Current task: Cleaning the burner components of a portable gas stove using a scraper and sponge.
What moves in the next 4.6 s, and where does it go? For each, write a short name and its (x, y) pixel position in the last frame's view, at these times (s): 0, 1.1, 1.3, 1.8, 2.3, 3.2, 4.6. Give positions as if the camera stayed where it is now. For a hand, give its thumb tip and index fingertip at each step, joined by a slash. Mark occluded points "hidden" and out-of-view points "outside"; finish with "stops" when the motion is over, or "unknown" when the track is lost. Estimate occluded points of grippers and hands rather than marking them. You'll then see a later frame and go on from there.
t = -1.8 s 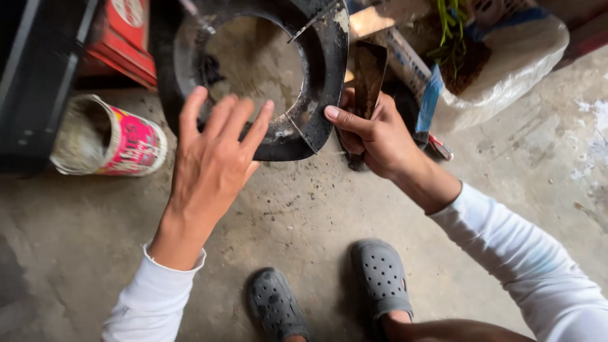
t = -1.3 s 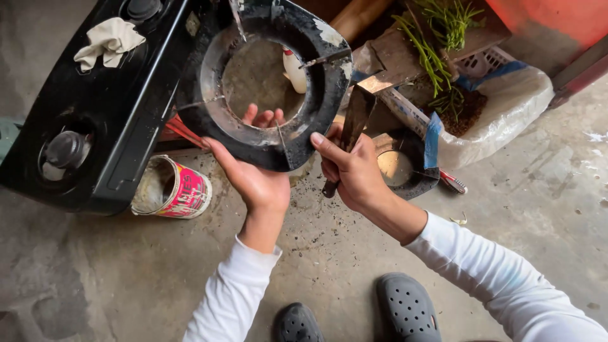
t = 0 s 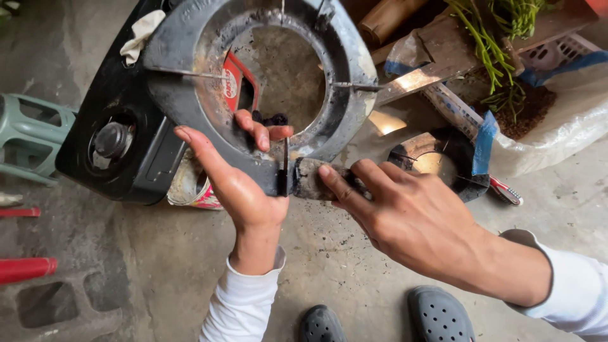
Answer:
black square burner pan support: (268, 82) (275, 93) (285, 90) (280, 95) (295, 110) (296, 126) (342, 134)
metal scraper with dark handle: (325, 181) (320, 197) (321, 197) (338, 186) (321, 198) (318, 177) (337, 166)
left hand: (174, 135)/(231, 110) (178, 140)/(233, 116) (185, 137)/(242, 120) (185, 136)/(245, 133) (200, 149)/(257, 135) (205, 150)/(272, 148) (262, 153)/(309, 148)
right hand: (355, 214)/(318, 163) (365, 230)/(316, 179) (338, 227)/(314, 183) (358, 218)/(334, 170) (338, 221)/(319, 179) (334, 185)/(352, 185) (351, 175)/(373, 181)

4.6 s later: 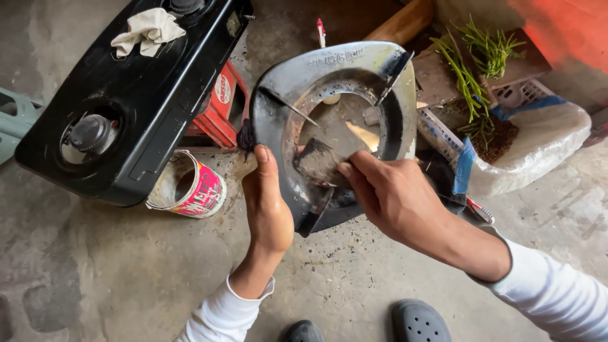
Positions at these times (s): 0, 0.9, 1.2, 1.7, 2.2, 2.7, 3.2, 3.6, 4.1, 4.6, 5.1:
black square burner pan support: (334, 136) (340, 155) (346, 156) (341, 167) (344, 171) (344, 183) (330, 185) (338, 185) (333, 188) (323, 162) (320, 162)
metal scraper with dark handle: (329, 166) (338, 156) (339, 159) (332, 183) (336, 185) (333, 209) (326, 220) (336, 205) (322, 200) (379, 146) (355, 146)
left hand: (258, 151)/(301, 148) (278, 162)/(323, 176) (284, 161)/(329, 182) (283, 169)/(328, 188) (288, 169)/(328, 191) (294, 169)/(317, 191) (300, 162)/(316, 195) (293, 161)/(316, 194) (283, 161)/(316, 178) (258, 175)/(298, 176) (273, 189)/(306, 185)
right hand: (343, 175)/(363, 181) (372, 173)/(351, 146) (371, 185)/(354, 155) (359, 193)/(344, 171) (370, 191)/(347, 176) (360, 209)/(345, 197) (365, 230)/(337, 211) (366, 205)/(342, 190) (348, 205)/(331, 193) (380, 165)/(375, 164) (355, 164)/(353, 159)

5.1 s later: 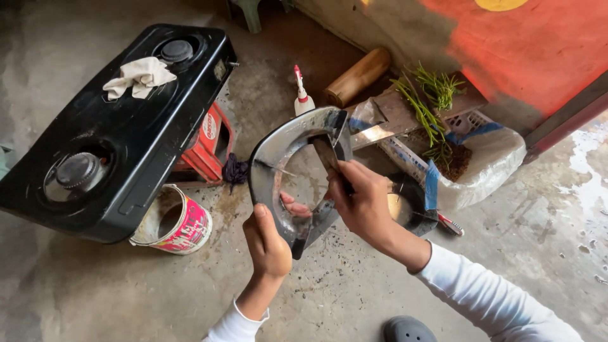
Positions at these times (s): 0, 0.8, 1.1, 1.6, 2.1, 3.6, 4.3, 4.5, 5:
black square burner pan support: (300, 179) (290, 175) (291, 177) (285, 180) (286, 182) (306, 190) (282, 181) (287, 178) (272, 179)
metal scraper with dark handle: (331, 161) (307, 170) (317, 166) (300, 179) (286, 187) (311, 213) (323, 180) (313, 202) (362, 190)
left hand: (258, 205)/(289, 201) (247, 217)/(277, 203) (246, 221)/(279, 205) (243, 221)/(276, 208) (239, 221)/(279, 213) (258, 230)/(285, 216) (250, 222)/(260, 208) (256, 225)/(266, 209) (292, 231)/(262, 201)
right hand: (332, 178)/(330, 173) (314, 192)/(306, 181) (327, 186)/(319, 175) (308, 200)/(302, 187) (304, 209)/(297, 193) (344, 225)/(323, 199) (338, 197)/(340, 186) (331, 211)/(324, 198) (367, 198)/(365, 188)

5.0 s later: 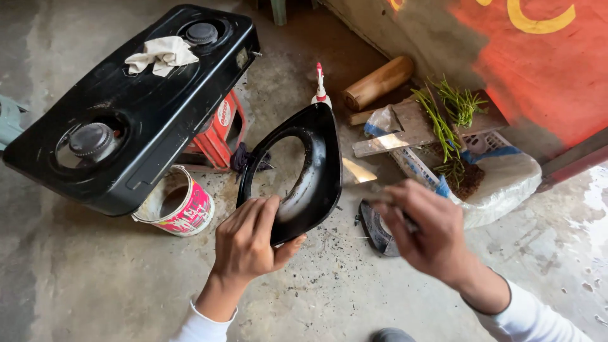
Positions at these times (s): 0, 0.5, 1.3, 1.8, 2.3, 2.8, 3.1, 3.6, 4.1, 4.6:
black square burner pan support: (289, 175) (292, 184) (307, 215) (311, 230) (322, 238) (286, 197) (256, 181) (264, 178) (264, 176) (273, 183)
metal scraper with dark handle: (380, 197) (392, 170) (370, 190) (359, 209) (338, 186) (388, 140) (355, 176) (325, 187) (326, 156) (327, 186)
left hand: (304, 230)/(276, 196) (311, 252)/(284, 212) (305, 273)/(298, 238) (298, 272)/(299, 251) (308, 282)/(310, 257) (248, 209)/(266, 216) (188, 195)/(234, 200) (201, 198)/(245, 202) (197, 204)/(244, 203) (217, 197)/(254, 204)
right hand: (384, 206)/(384, 195) (399, 182)/(403, 178) (386, 201)/(388, 195) (371, 218)/(375, 211) (349, 195)/(351, 188) (392, 160)/(400, 159) (364, 185)/(370, 183) (340, 193)/(337, 185) (352, 176)/(339, 158) (350, 192)/(338, 178)

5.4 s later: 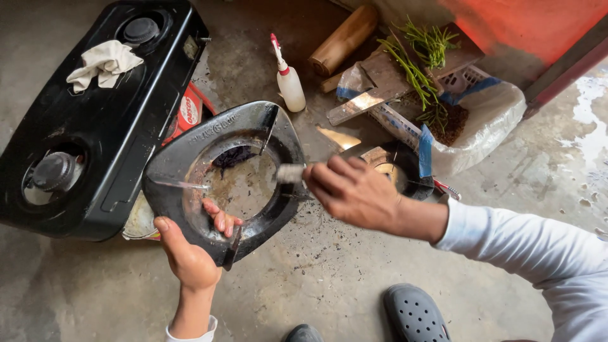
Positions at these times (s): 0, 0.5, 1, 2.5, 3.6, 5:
black square burner pan support: (228, 182) (250, 178) (248, 160) hidden (467, 27) (398, 83)
metal scraper with dark handle: (296, 174) (300, 183) (294, 142) (308, 149) (500, 16) (434, 115)
left hand: (155, 221)/(210, 212) (175, 220)/(228, 207) (197, 245)/(242, 207) unknown
right hand: (326, 188)/(310, 169) (325, 194)/(320, 179) (302, 176)/(303, 154) (324, 172)/(323, 155) (501, 44)/(512, 30) (443, 141)/(451, 109)

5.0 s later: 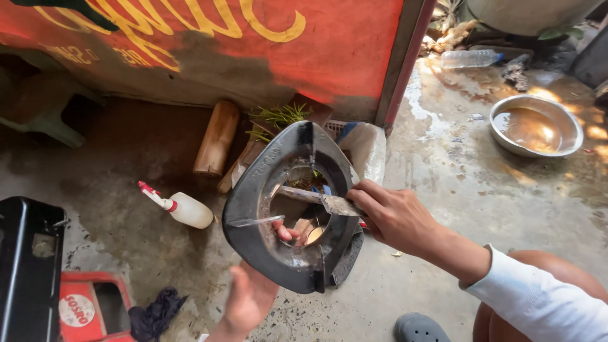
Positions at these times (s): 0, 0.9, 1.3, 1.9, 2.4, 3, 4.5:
black square burner pan support: (295, 207) (329, 212) (333, 220) (325, 209) (323, 206) (324, 208) (321, 214)
metal scraper with dark handle: (342, 205) (332, 218) (321, 242) (340, 196) (326, 205) (331, 195) (328, 200)
left hand: (229, 260)/(280, 228) (247, 243)/(284, 230) (262, 246)/(275, 235) (270, 256)/(266, 245) (264, 257)/(295, 223) (268, 268)/(295, 224) (272, 279)/(295, 231)
right hand: (362, 222)/(351, 196) (357, 239)/(342, 211) (365, 248)/(336, 224) (360, 236)/(342, 202) (352, 228)/(341, 197) (351, 231)/(341, 194) (348, 236)/(337, 197)

